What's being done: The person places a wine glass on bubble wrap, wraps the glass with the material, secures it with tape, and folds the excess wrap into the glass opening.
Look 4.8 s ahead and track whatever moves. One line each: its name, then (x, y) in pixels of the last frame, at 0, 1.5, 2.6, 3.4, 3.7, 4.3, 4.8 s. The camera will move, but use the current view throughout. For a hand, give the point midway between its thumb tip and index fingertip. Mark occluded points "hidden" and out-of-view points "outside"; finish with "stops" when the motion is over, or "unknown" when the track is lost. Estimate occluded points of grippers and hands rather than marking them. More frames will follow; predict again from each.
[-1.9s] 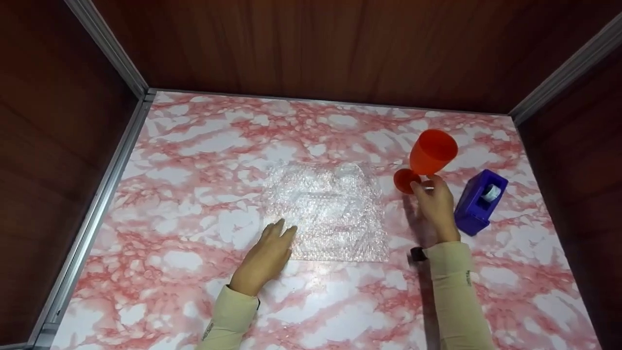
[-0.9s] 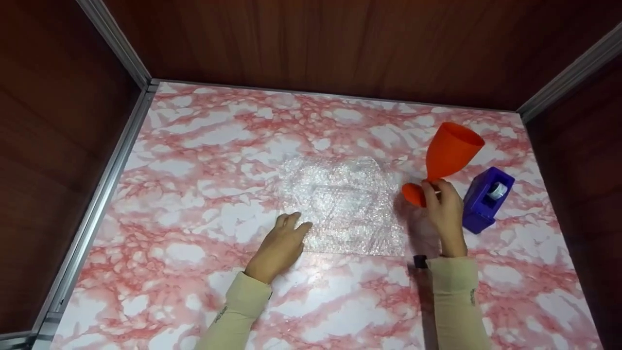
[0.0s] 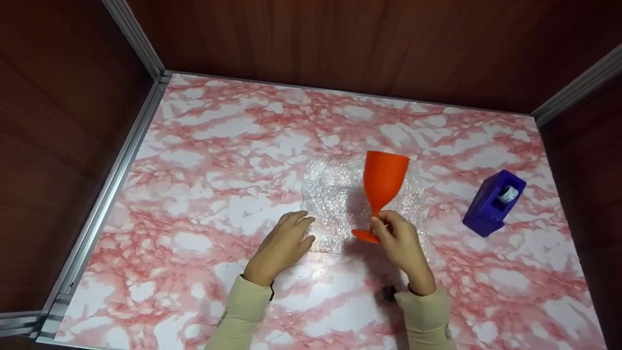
orange plastic wine glass: (382, 189) (318, 200) (322, 199) (325, 198) (328, 198) (333, 200) (338, 201)
clear bubble wrap sheet: (363, 205) (363, 205) (363, 205) (372, 193) (374, 194) (379, 197) (384, 198)
left hand: (320, 225) (319, 196) (320, 186) (326, 184) (324, 186) (321, 186) (331, 187)
right hand: (376, 218) (317, 231) (336, 203) (334, 206) (340, 204) (346, 205) (351, 205)

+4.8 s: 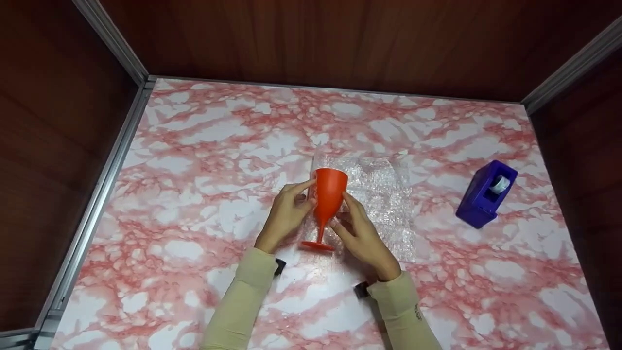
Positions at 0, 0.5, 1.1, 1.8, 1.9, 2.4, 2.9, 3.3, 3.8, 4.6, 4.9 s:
clear bubble wrap sheet: (358, 204) (353, 203) (351, 201) (350, 200) (350, 200) (344, 198) (344, 198) (342, 198) stops
left hand: (321, 187) (321, 187) (324, 187) (334, 188) (334, 188) (324, 186) (326, 186) stops

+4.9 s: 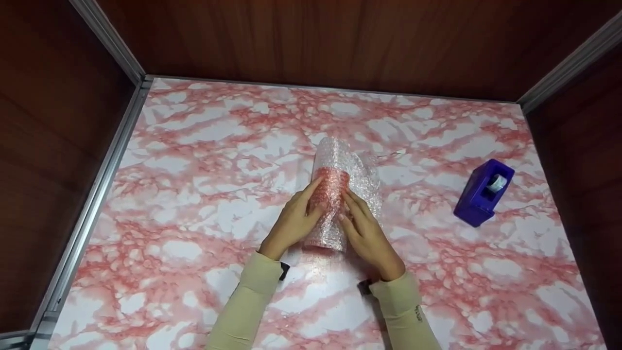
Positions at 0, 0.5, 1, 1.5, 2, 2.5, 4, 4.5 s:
orange plastic wine glass: (329, 201) (331, 201) (333, 201) (334, 201) (336, 202) (333, 203) (337, 203) (342, 204)
left hand: (328, 187) (329, 188) (331, 189) (330, 187) (333, 188) (333, 187) (339, 195) (349, 198)
right hand: (346, 199) (349, 199) (350, 197) (352, 198) (354, 199) (351, 200) (358, 200) (363, 200)

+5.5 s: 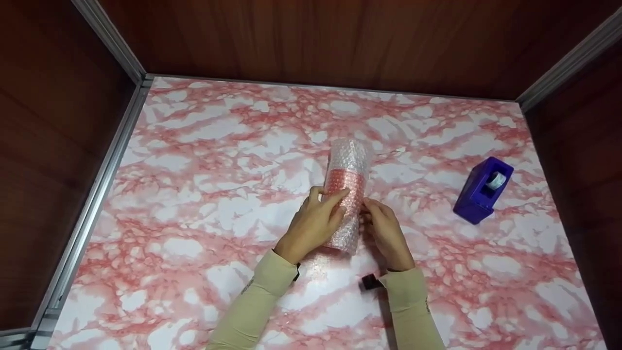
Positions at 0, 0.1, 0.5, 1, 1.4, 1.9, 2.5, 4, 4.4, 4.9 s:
orange plastic wine glass: (343, 201) (343, 201) (347, 204) (347, 208) (348, 209) (350, 209) stops
piece of clear tape: hidden hidden hidden hidden hidden hidden hidden (494, 193) (493, 198) (486, 206)
left hand: (350, 195) (349, 195) (346, 197) (341, 201) (340, 203) (340, 206) (365, 195) stops
right hand: (365, 199) (367, 197) (373, 194) (366, 199) (363, 201) (361, 203) (363, 203) (498, 195) (500, 199) (491, 210)

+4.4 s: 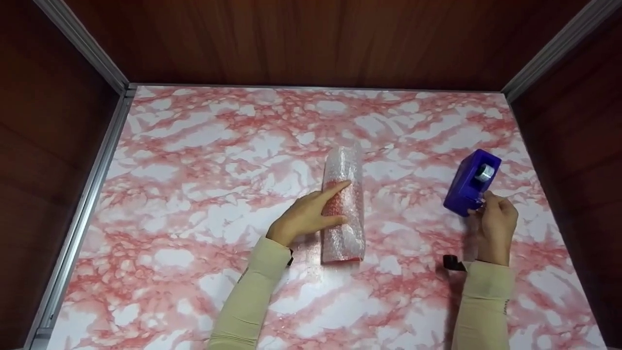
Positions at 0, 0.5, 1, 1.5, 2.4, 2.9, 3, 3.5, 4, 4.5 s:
piece of clear tape: (482, 191) (475, 199) (471, 203) (470, 206) (399, 199) (348, 204) stops
left hand: (353, 197) (353, 197) (353, 197) (354, 198) (355, 198) (357, 199) (356, 199) (356, 200) (354, 199) (344, 183)
right hand: (488, 191) (481, 202) (474, 204) (470, 203) (407, 195) (356, 204) (352, 205) (349, 200) (354, 188) (358, 185)

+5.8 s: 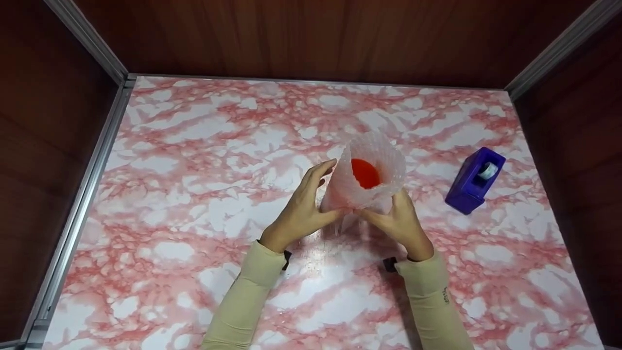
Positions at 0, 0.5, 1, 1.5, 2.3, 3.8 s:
orange plastic wine glass: (363, 182) (356, 184) (350, 190) stops
clear bubble wrap sheet: (363, 186) (357, 187) (348, 186) (347, 191) stops
left hand: (346, 182) (341, 190) (343, 191) (344, 192) (344, 195) (346, 201)
right hand: (369, 187) (378, 190) (368, 195) (367, 200) (365, 193) (355, 197)

